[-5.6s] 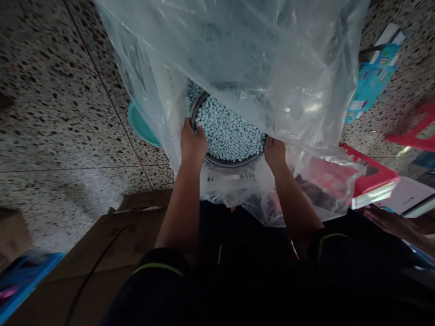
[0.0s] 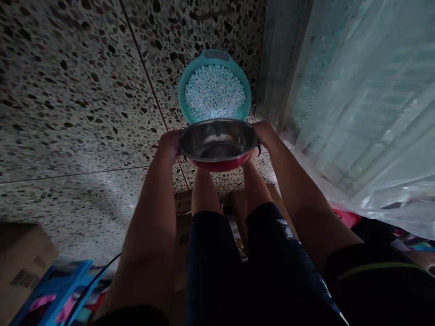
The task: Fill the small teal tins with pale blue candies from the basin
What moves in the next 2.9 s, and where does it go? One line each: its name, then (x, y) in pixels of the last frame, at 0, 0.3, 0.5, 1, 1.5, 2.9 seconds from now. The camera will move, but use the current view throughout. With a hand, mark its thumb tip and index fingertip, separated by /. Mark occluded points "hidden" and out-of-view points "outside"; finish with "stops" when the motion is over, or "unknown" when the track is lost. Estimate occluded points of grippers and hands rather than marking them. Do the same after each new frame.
steel bowl with red outside: (218, 144) (203, 153) (191, 141) (381, 69) outside outside
left hand: (187, 136)/(189, 134) (170, 156)/(162, 142) (121, 166)/(99, 139) outside outside outside

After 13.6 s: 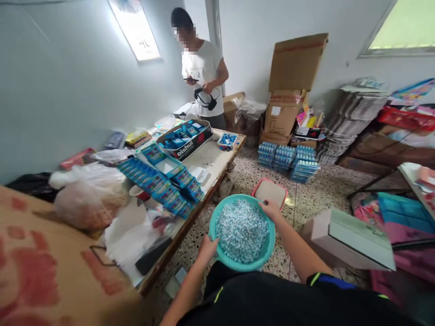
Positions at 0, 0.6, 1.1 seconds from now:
teal plastic basin: (242, 232) (232, 164) (215, 160)
left hand: (217, 237)/(213, 235) (212, 165)/(209, 164) (197, 161)/(196, 164)
right hand: (258, 201)/(260, 205) (242, 144)/(244, 148) (215, 144)/(217, 145)

